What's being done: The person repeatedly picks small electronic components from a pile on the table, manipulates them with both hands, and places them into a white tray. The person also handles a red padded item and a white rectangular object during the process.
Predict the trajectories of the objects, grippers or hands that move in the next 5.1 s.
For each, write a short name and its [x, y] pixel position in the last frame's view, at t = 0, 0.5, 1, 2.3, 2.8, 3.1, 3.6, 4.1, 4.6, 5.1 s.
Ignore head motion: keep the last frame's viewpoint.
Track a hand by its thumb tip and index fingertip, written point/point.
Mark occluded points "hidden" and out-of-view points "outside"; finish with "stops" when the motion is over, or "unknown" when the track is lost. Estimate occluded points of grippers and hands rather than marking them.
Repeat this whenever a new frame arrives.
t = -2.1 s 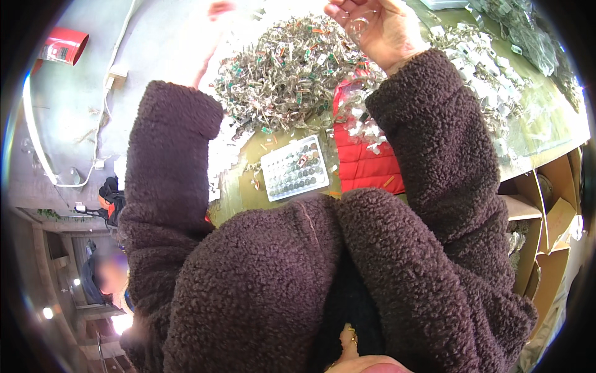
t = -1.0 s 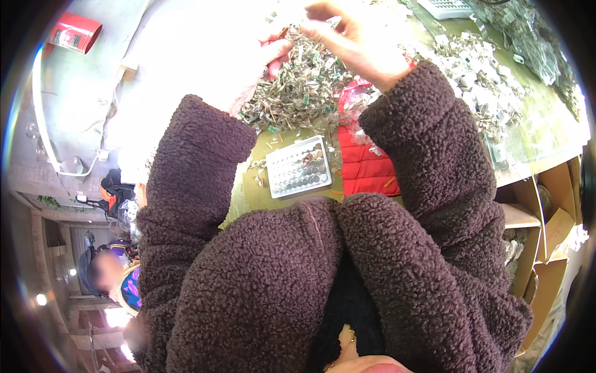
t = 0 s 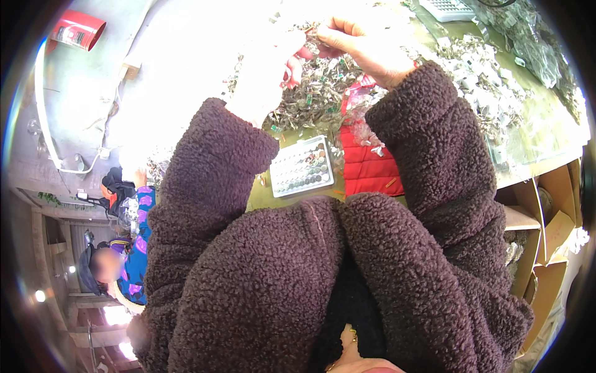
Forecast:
small component with orange tab and coiled clear strip: [311, 34] [310, 39] [313, 42] [316, 37] [317, 47] [317, 49] [321, 39] [321, 38] [315, 40] [316, 37]
left hand: [300, 38]/[305, 47] [298, 39]/[309, 53] [307, 47]/[318, 56] [310, 42]/[312, 52] [308, 48]/[317, 60] [308, 48]/[317, 61] [309, 43]/[315, 56] [310, 43]/[318, 54] [303, 41]/[314, 55] [306, 41]/[322, 51]
right hand: [316, 31]/[314, 40] [317, 37]/[312, 44] [316, 43]/[320, 43] [322, 37]/[324, 42] [323, 48]/[322, 55] [319, 56]/[319, 56] [324, 40]/[331, 48] [327, 37]/[330, 46] [324, 48]/[326, 53] [321, 40]/[325, 39]

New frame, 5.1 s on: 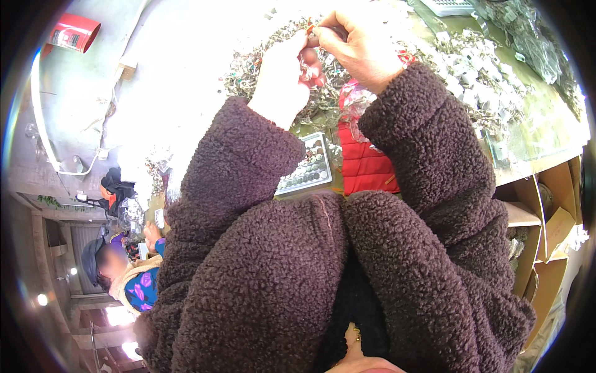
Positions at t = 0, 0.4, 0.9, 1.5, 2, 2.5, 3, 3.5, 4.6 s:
left hand: [299, 34]/[316, 44] [297, 33]/[313, 43] [301, 34]/[316, 45] [294, 30]/[306, 38] [301, 34]/[312, 46] [294, 37]/[303, 51] [295, 31]/[309, 44] [309, 38]/[316, 49] [299, 32]/[314, 46]
right hand: [315, 33]/[319, 31] [320, 28]/[320, 28] [320, 29]/[325, 20] [314, 29]/[314, 23] [317, 35]/[321, 32] [313, 48]/[318, 45] [317, 39]/[318, 30] [323, 33]/[326, 40] [320, 38]/[319, 34]

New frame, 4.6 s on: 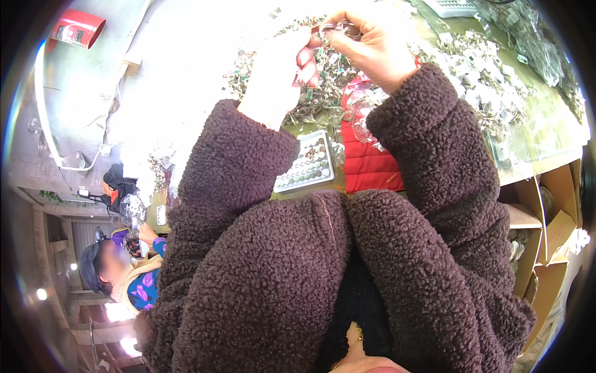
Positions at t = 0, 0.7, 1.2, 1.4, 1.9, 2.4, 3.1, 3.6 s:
small component with orange tab and coiled clear strip: [320, 30] [319, 28] [321, 40] [319, 39] [318, 41] [320, 45] [322, 51] [320, 51]
left hand: [302, 30]/[317, 45] [304, 31]/[321, 44] [312, 46]/[320, 38] [307, 45]/[314, 37] [305, 40]/[312, 42] [308, 43]/[316, 42] [307, 51]/[317, 53] [307, 48]/[320, 48]
right hand: [323, 36]/[321, 33] [327, 36]/[327, 35] [323, 44]/[318, 44] [324, 46]/[321, 47] [327, 48]/[327, 45] [327, 50]/[325, 48] [327, 54]/[326, 52] [327, 55]/[326, 54]

